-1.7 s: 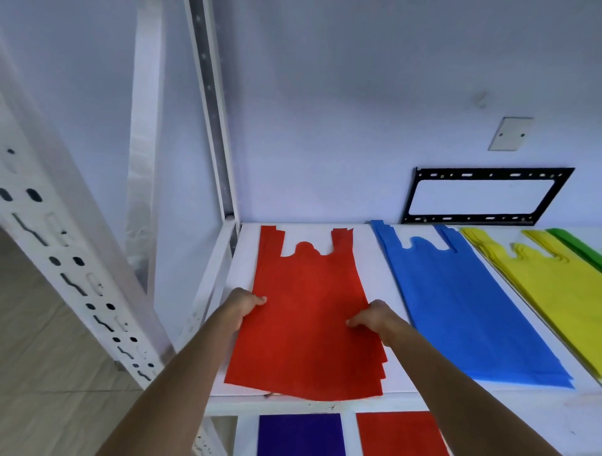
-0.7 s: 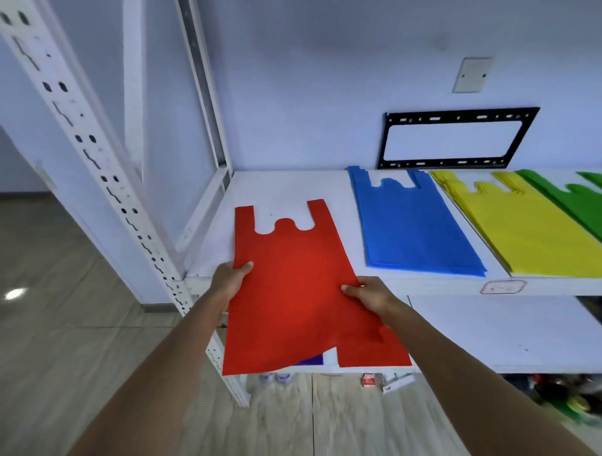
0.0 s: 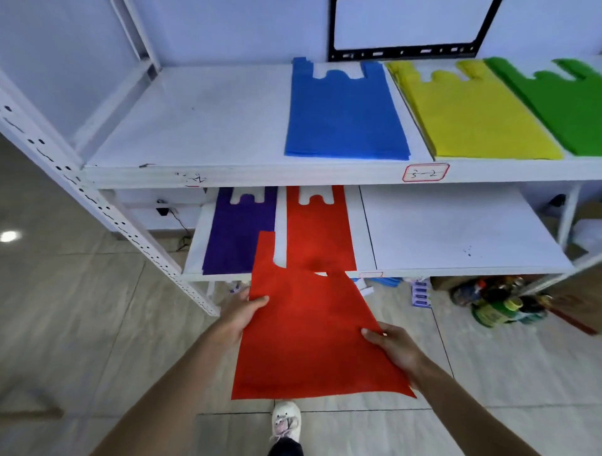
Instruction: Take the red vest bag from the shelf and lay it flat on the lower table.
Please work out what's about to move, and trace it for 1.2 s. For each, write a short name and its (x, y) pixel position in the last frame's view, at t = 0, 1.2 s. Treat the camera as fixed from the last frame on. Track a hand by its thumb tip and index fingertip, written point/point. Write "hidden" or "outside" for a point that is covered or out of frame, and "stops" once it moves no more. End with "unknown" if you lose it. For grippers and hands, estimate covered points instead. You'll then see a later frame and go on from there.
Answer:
red vest bag stack: (315, 329) (322, 236)
left hand: (269, 300)/(269, 292) (292, 234)/(289, 225)
right hand: (361, 330)/(357, 328) (350, 241)/(350, 236)

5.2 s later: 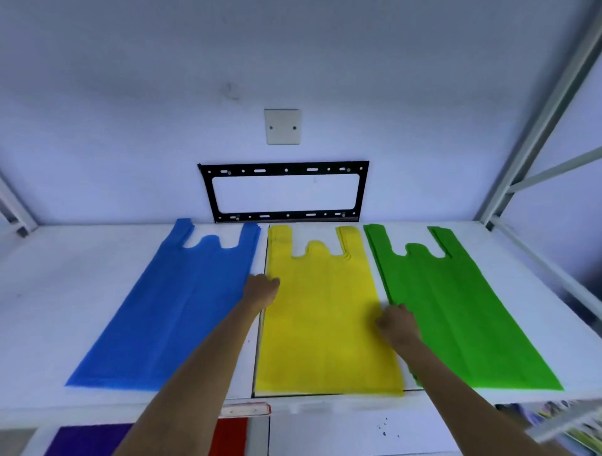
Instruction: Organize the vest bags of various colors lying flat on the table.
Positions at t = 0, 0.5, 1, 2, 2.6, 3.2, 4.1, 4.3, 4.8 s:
left hand: (275, 276)/(268, 293) (275, 287)/(266, 286) (280, 286)/(262, 284) (393, 281)/(388, 287) (353, 267)/(343, 265) (174, 355)/(176, 336) outside outside (58, 412)/(58, 412)
right hand: (384, 319)/(388, 317) (377, 318)/(374, 312) (383, 310)/(380, 307) (509, 321)/(511, 321) (459, 300)/(460, 292) (290, 403)/(303, 369) outside outside (127, 439)/(145, 427)

